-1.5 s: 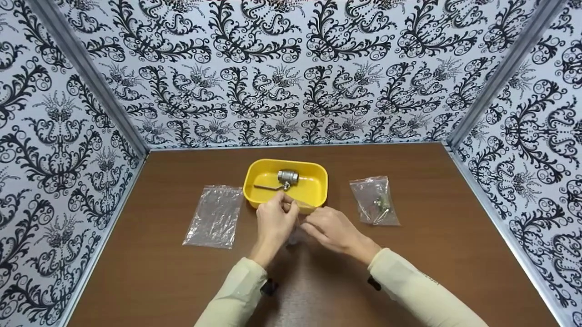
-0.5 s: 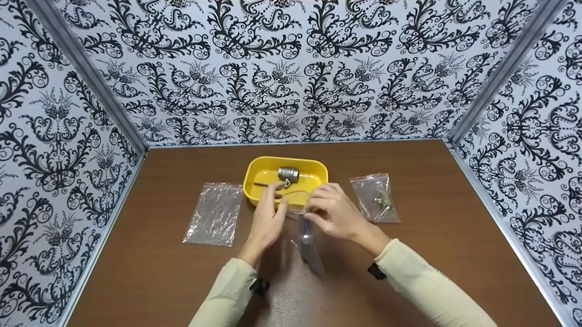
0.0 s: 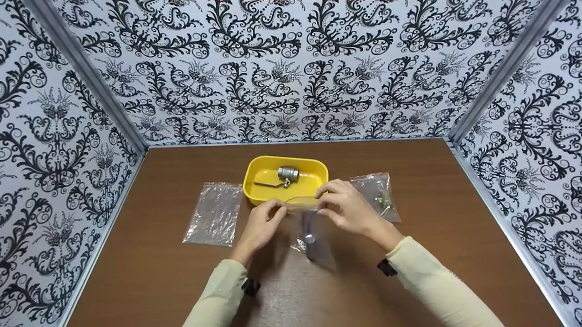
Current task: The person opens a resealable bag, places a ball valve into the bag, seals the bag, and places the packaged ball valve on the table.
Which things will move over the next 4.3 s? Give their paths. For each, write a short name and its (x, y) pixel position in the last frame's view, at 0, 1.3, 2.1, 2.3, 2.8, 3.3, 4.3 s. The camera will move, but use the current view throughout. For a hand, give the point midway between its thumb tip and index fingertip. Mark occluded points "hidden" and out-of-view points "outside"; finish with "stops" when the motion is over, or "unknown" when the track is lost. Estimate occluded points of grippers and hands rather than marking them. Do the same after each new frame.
left hand: (287, 210) (303, 207) stops
right hand: (319, 213) (317, 205) (308, 208) stops

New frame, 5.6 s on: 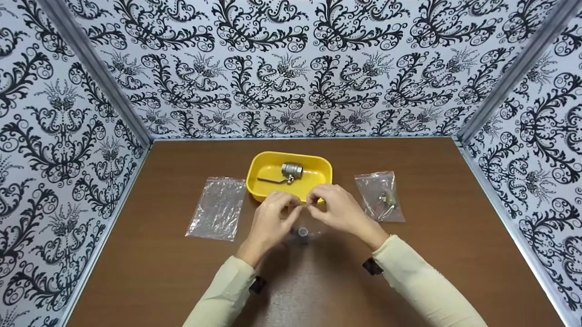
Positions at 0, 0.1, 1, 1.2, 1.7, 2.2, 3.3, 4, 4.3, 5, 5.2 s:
left hand: (303, 208) (303, 208) (302, 208) (301, 208) (300, 207) (299, 207) (294, 206) (293, 205) stops
right hand: (311, 208) (310, 208) (314, 208) (313, 209) (317, 207) (319, 206) (325, 206) (330, 206) (331, 205) (336, 204) (337, 203)

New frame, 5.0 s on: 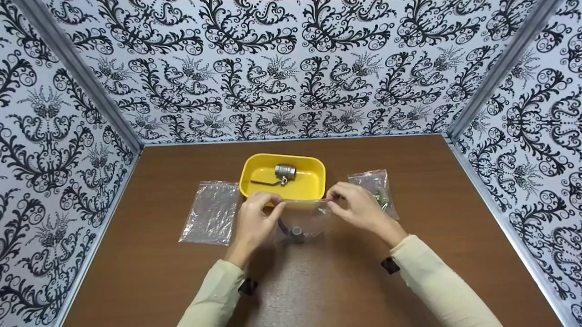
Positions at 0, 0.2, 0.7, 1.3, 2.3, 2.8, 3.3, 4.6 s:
left hand: (285, 206) (284, 205) (281, 203) (315, 203) (296, 207) (280, 214) (276, 218) (288, 207)
right hand: (330, 204) (331, 203) (329, 204) (320, 205) (316, 204) (321, 202) (329, 197) (325, 211)

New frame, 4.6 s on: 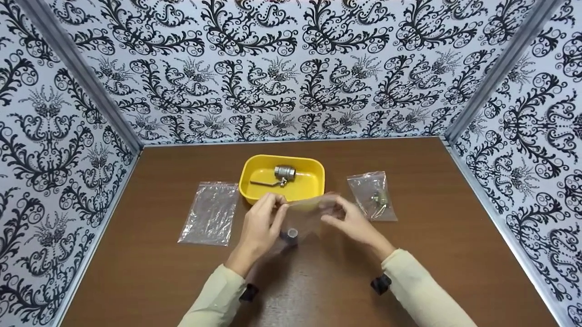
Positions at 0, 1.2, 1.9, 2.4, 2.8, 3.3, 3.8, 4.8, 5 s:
clear zip bag with blue-handled valve: (302, 223) (347, 207) (402, 186) (406, 184) (414, 189) (415, 193) (413, 192) (418, 195) (418, 195)
left hand: (287, 207) (278, 209) (272, 212) (269, 214) (268, 215) (266, 218) (254, 220) (237, 211) (236, 214)
right hand: (324, 212) (363, 210) (412, 185) (423, 185) (437, 193) (449, 207) (422, 192) (318, 227) (310, 235)

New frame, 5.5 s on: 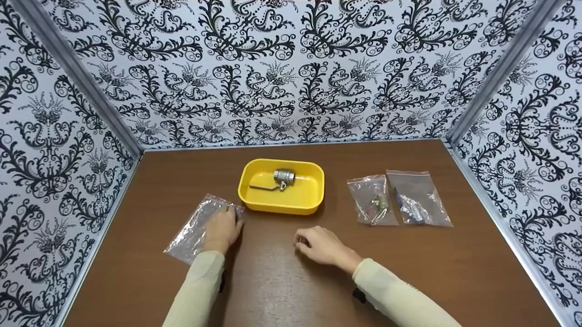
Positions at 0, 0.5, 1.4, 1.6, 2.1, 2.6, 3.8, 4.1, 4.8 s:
empty clear zip bag: (204, 230) (204, 236) (258, 247) (261, 245) (260, 244) (260, 244) (262, 243) (266, 241) (268, 240)
left hand: (239, 219) (246, 224) (292, 247) (298, 252) (298, 253) stops

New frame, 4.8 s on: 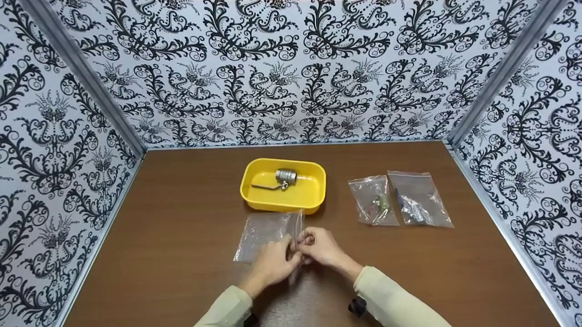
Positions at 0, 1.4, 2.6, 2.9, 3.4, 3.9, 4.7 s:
empty clear zip bag: (269, 238) (272, 241) (271, 240) (260, 239) stops
steel ball valve with dark lever: (286, 177) (286, 177) (286, 177) (286, 177) (286, 177) (284, 177) (295, 190)
left hand: (299, 256) (297, 263) (280, 227) stops
right hand: (300, 249) (303, 224) (302, 228) (296, 213) (291, 188) (284, 191) (299, 192)

